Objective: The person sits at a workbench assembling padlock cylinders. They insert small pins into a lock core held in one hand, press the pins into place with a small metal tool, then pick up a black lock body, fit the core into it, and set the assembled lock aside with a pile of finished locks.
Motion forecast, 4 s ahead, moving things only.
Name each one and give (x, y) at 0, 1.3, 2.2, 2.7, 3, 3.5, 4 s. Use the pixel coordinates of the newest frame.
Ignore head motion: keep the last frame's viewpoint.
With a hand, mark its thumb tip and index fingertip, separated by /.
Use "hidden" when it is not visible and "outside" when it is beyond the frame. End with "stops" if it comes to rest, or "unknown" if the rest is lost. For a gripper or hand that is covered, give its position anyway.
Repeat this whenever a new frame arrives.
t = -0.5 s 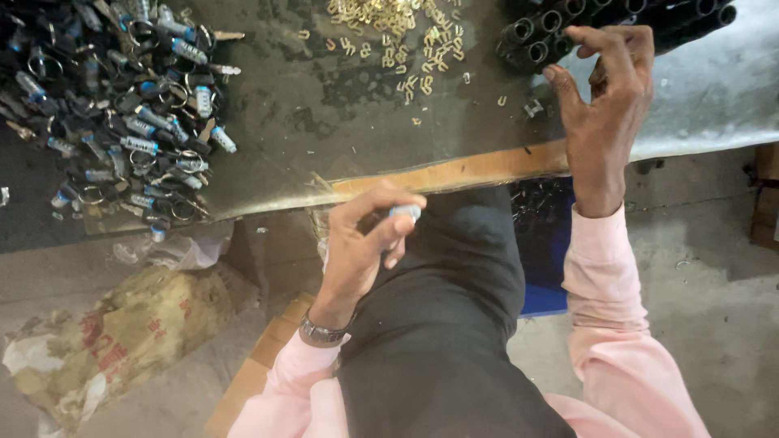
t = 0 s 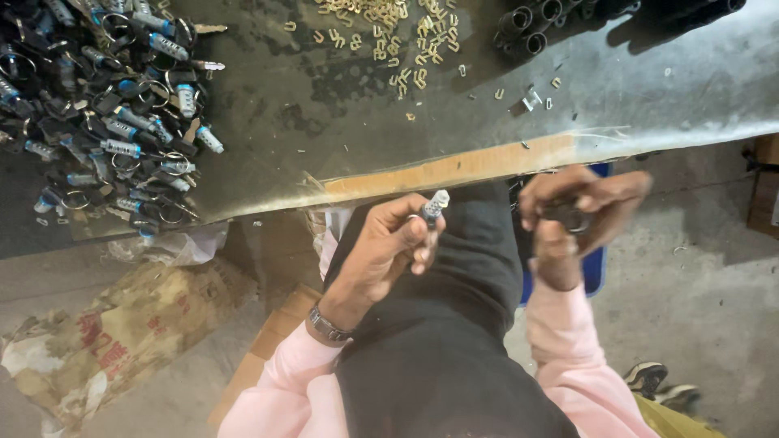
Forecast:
silver and blue lock core with key: (435, 206) (442, 230) hidden hidden hidden hidden hidden
black lock body: (565, 215) (470, 233) hidden hidden hidden hidden hidden
silver and blue lock core with key: (186, 100) (186, 100) (186, 100) (385, 169) (460, 217) (457, 211) (446, 213)
left hand: (418, 222)/(435, 220) (425, 233)/(421, 223) (204, 103)/(168, 86) (360, 184)/(355, 156) (377, 103)/(389, 62) (392, 206)/(385, 163) (403, 212)/(404, 198)
right hand: (549, 220)/(585, 189) (491, 212)/(473, 219) (576, 203)/(587, 194) (415, 209)/(443, 169) (442, 220)/(434, 214) (449, 220)/(440, 196) (441, 229)/(452, 210)

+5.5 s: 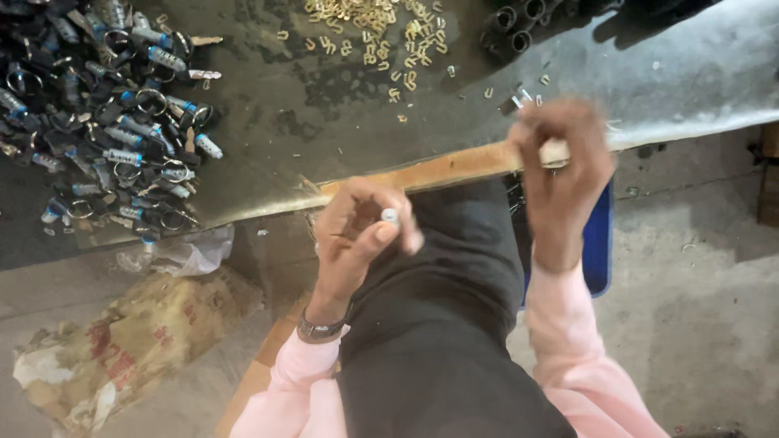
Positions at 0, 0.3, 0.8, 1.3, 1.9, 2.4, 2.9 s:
silver and blue lock core with key: (389, 217) (395, 214) (399, 206) (442, 221) (455, 242) (514, 223) (490, 211)
black lock body: (516, 44) (516, 44) (506, 207) (474, 225) (468, 242) (548, 238) (507, 222)
left hand: (396, 233)/(397, 215) (397, 224)/(404, 201) (394, 223)/(408, 215) (428, 227)/(423, 217) (440, 248)/(450, 229) (227, 160)/(200, 136) (239, 162)/(216, 148)
right hand: (511, 128)/(526, 119) (501, 51)/(541, 43) (532, 214)/(497, 187) (497, 204)/(487, 205) (471, 215)/(471, 231) (512, 216)/(542, 226) (477, 197)/(506, 206)

